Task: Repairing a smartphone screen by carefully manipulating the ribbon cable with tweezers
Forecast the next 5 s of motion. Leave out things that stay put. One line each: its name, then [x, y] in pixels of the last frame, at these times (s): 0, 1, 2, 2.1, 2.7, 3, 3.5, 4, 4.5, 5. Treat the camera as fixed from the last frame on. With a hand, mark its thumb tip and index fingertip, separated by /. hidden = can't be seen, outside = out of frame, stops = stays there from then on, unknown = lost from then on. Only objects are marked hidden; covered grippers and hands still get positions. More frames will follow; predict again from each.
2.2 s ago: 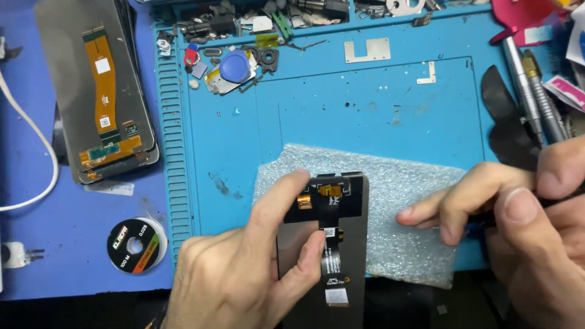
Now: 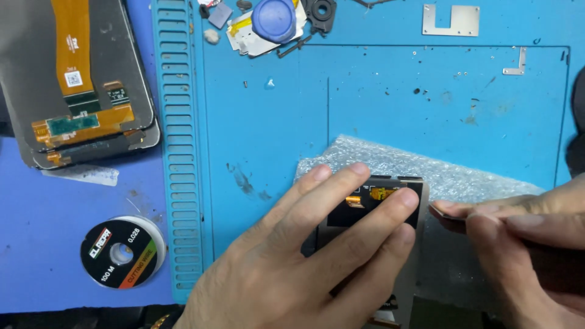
black phone screen with ribbon cable: [388, 274] [369, 299] outside outside outside outside outside outside outside outside
black curved tweezers: [539, 233] [550, 251] outside outside outside outside [510, 294] [504, 266] [508, 278] [509, 281]
left hand: [404, 284]/[406, 234] [362, 271]/[400, 219] outside/[402, 288] outside/[408, 288] outside/[345, 317] outside/[329, 321] [298, 316]/[320, 294] [289, 304]/[308, 284] [286, 315]/[305, 297] [284, 318]/[304, 302]
right hand: [464, 213]/[450, 221] [478, 217]/[507, 232] [535, 254]/outside [528, 255]/outside [570, 315]/outside [498, 299]/[490, 293] [474, 268]/[523, 269] [482, 245]/[515, 233] [478, 258]/[519, 243] [479, 255]/[520, 253]

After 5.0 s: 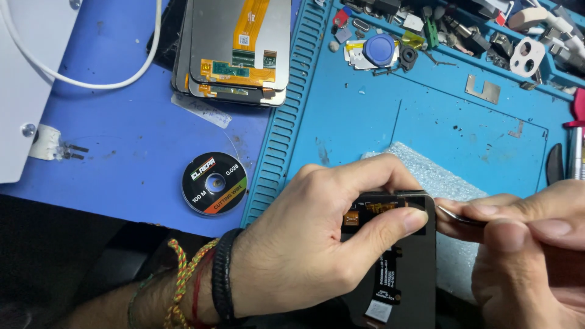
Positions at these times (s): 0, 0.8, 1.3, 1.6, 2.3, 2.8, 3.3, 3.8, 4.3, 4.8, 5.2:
black phone screen with ribbon cable: [395, 274] [391, 276] [390, 277] [391, 277] [392, 279] [392, 281] [391, 280] [396, 278] [413, 271] [370, 248] [346, 238]
black curved tweezers: [535, 238] [529, 240] [530, 240] [528, 238] [530, 241] [533, 240] [530, 240] [568, 259] [460, 229] stops
left hand: [418, 213]/[417, 216] [415, 217]/[417, 218] [416, 219]/[414, 220] [417, 219]/[415, 221] [418, 222]/[414, 226] [421, 224]/[414, 229] [418, 223]/[414, 225] [423, 221]/[417, 223] [412, 214]/[406, 217] [370, 206]/[367, 206] [345, 208]/[345, 203]
right hand: [514, 222]/[545, 218] [509, 227]/[537, 222] [507, 229]/[535, 217] [509, 225]/[540, 216] [510, 221]/[520, 221] [510, 230]/[530, 219] [509, 230]/[540, 222] [538, 247]/[548, 205] outside outside outside

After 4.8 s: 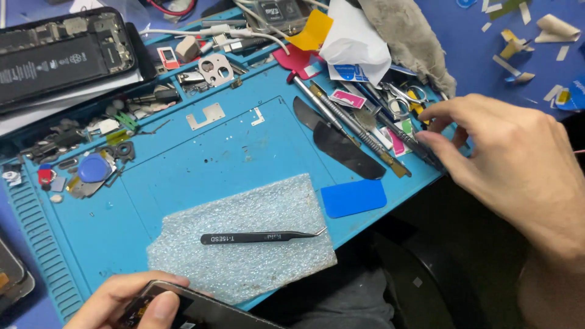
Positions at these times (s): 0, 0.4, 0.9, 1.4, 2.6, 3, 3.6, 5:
black phone screen with ribbon cable: [210, 315] [208, 311] [201, 304] [205, 304] [222, 313] outside outside outside
silver pry tool with flat blade: hidden hidden hidden hidden hidden hidden [302, 216] [230, 260]
left hand: [179, 288]/[187, 284] [183, 294]/[188, 285] [180, 294]/[188, 282] [184, 293]/[190, 282] [190, 279]/[196, 274] [178, 295]/[185, 290] outside/[136, 321] outside/[129, 322]
right hand: [428, 133]/[431, 115] [427, 82]/[433, 62] [431, 57]/[429, 36] [432, 60]/[428, 38] [357, 110]/[380, 117] unknown

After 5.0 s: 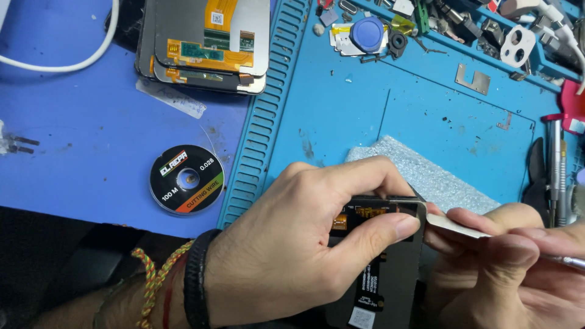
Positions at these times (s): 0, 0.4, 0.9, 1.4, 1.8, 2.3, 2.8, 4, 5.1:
black phone screen with ribbon cable: [384, 272] [383, 276] [382, 275] [385, 277] [385, 284] [386, 286] [387, 283] [352, 319] [373, 309]
silver pry tool with flat blade: [530, 250] [532, 254] [532, 252] [534, 249] [532, 248] [534, 250] [535, 251] [420, 232] [567, 285]
left hand: [409, 219]/[409, 222] [407, 220]/[409, 221] [410, 224]/[402, 225] [413, 224]/[412, 223] [413, 231]/[414, 227] [416, 229]/[419, 226] [414, 231]/[413, 228] [410, 256]/[394, 260] [427, 268]/[424, 266]
right hand: [519, 236]/[532, 227] [510, 237]/[528, 230] [510, 232]/[530, 226] [517, 228]/[534, 222] [515, 229]/[531, 224] [512, 227]/[529, 226] [506, 226]/[526, 228] [428, 232]/[430, 236] [502, 296]/[514, 316]

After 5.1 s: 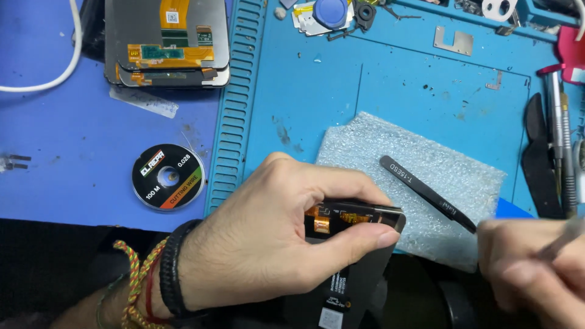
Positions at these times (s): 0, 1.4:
black phone screen with ribbon cable: [343, 279] [329, 277]
silver pry tool with flat blade: [559, 241] [461, 224]
left hand: [392, 234]/[393, 233] [380, 237]/[368, 220]
right hand: [490, 259]/[509, 279] [497, 248]/[467, 224]

